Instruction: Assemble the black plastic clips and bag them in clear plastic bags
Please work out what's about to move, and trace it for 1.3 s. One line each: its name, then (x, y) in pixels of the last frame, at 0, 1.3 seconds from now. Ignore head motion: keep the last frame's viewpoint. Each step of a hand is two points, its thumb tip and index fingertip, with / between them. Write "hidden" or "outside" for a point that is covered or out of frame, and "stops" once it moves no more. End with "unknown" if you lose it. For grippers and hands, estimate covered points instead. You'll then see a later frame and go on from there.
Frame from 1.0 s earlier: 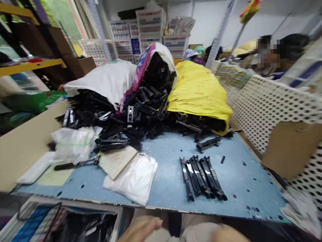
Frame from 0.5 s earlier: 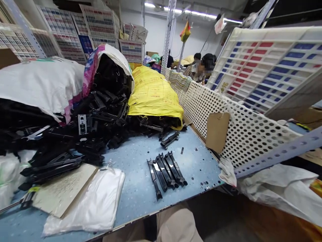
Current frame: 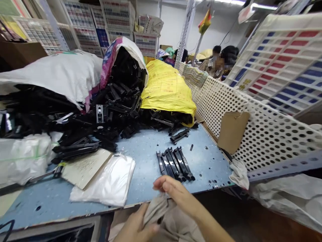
left hand: (160, 223)/(159, 211) (181, 198)/(183, 191)
right hand: (161, 189)/(154, 188) (184, 193)/(179, 181)

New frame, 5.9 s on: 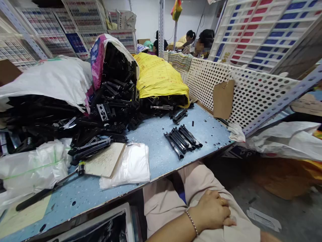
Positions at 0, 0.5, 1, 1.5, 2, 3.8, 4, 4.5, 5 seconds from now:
black plastic clip set: (175, 144) (175, 144) (171, 145) (157, 159) (155, 151) hidden hidden hidden hidden
black plastic clip set: (183, 140) (183, 140) (183, 140) (183, 140) (183, 140) (173, 145) (161, 142) (142, 141) (152, 136)
left hand: (238, 225)/(228, 218) (205, 189)/(204, 186) (139, 162)/(141, 163) (130, 165)/(136, 161) (138, 171)/(141, 156) (143, 164)/(143, 166) (137, 159)/(137, 166) (137, 161)/(131, 170) (141, 157)/(140, 161)

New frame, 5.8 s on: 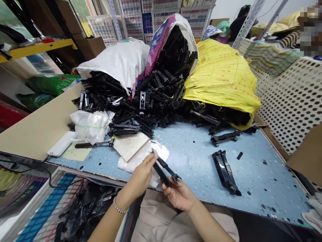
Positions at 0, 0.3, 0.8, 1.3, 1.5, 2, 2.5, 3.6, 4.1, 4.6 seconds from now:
black plastic clip set: (165, 169) (162, 164) (102, 191) hidden hidden hidden hidden hidden hidden hidden
black plastic clip set: (226, 172) (226, 172) (228, 175) (207, 171) (201, 165) (175, 157) (168, 156) (161, 169) hidden hidden
black plastic clip set: (225, 137) (225, 137) (225, 137) (225, 137) (225, 137) (225, 137) (225, 137) (225, 137) (222, 138) (205, 176)
clear plastic bag: (155, 160) (162, 163) (97, 190) hidden hidden hidden hidden hidden hidden hidden
clear plastic bag: hidden hidden (149, 163) (149, 163) (149, 163) (151, 162) (150, 161) (159, 163) hidden hidden
left hand: (150, 170)/(160, 158) (166, 200)/(176, 184) (116, 207)/(120, 205) unknown
right hand: (170, 180)/(162, 183) (162, 185)/(160, 182) (227, 165)/(212, 159) (214, 171)/(210, 167) (201, 170)/(197, 169) (172, 163)/(168, 164) (167, 161)/(163, 162) (161, 190)/(158, 184) (222, 139)/(217, 136) (203, 163)/(195, 159)

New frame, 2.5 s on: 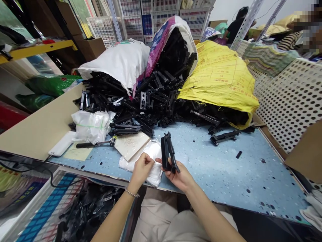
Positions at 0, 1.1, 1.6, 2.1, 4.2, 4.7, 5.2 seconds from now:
black plastic clip set: (169, 153) (161, 163) hidden hidden hidden hidden hidden
black plastic clip set: (224, 137) (224, 137) (222, 137) (205, 173) (193, 183) (184, 161) (180, 163)
clear plastic bag: (151, 160) (160, 161) hidden hidden hidden hidden hidden
left hand: (152, 162)/(151, 163) (164, 199)/(174, 182) unknown
right hand: (168, 159)/(164, 161) (162, 187)/(159, 182) (221, 138)/(216, 135) (203, 161)/(195, 157) (198, 201)/(198, 194) (197, 184)/(191, 177) (191, 182)/(192, 185)

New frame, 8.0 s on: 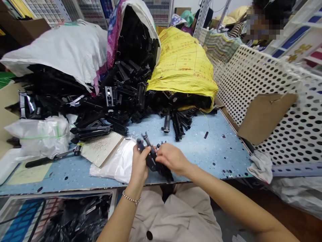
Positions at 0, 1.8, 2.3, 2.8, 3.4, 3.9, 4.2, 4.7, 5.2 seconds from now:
black plastic clip set: (148, 154) hidden (165, 162) stops
black plastic clip set: hidden (163, 124) (163, 124) (167, 121) (161, 160) (152, 160) (144, 174) (152, 182) (146, 165)
left hand: (153, 146)/(148, 143) (159, 140)/(163, 144) (154, 144)/(155, 146) (156, 156)/(153, 147) (167, 155)/(166, 147) (155, 150)/(158, 148) (151, 172)/(149, 165) (156, 163)/(157, 172) (153, 162)/(151, 153)
right hand: (159, 153)/(160, 152) (162, 175)/(164, 172) (162, 180)/(163, 172) (165, 123)/(167, 125) (176, 136)/(173, 143) (161, 176)/(161, 176) (158, 186)/(164, 197) (159, 198)/(161, 189) (159, 184)/(160, 187)

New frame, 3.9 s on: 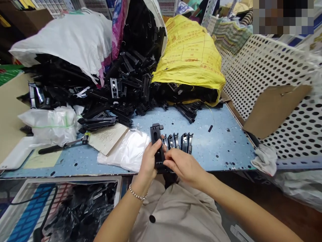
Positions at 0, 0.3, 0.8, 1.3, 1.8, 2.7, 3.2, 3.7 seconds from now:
black plastic clip set: (158, 148) (151, 161) (158, 168) (153, 151) (152, 150) (156, 152) (163, 151) (162, 150)
left hand: (160, 139)/(163, 138) (157, 159)/(154, 154) (161, 152)/(163, 160) (160, 149)/(156, 142) (156, 143)/(157, 139) (156, 146)/(153, 142) (161, 145)/(159, 137) (192, 168)/(192, 154)
right hand: (166, 164)/(166, 164) (163, 173)/(168, 183) (164, 183)/(166, 176) (165, 170)/(166, 174) (163, 170)/(164, 169) (188, 116)/(185, 122) unknown

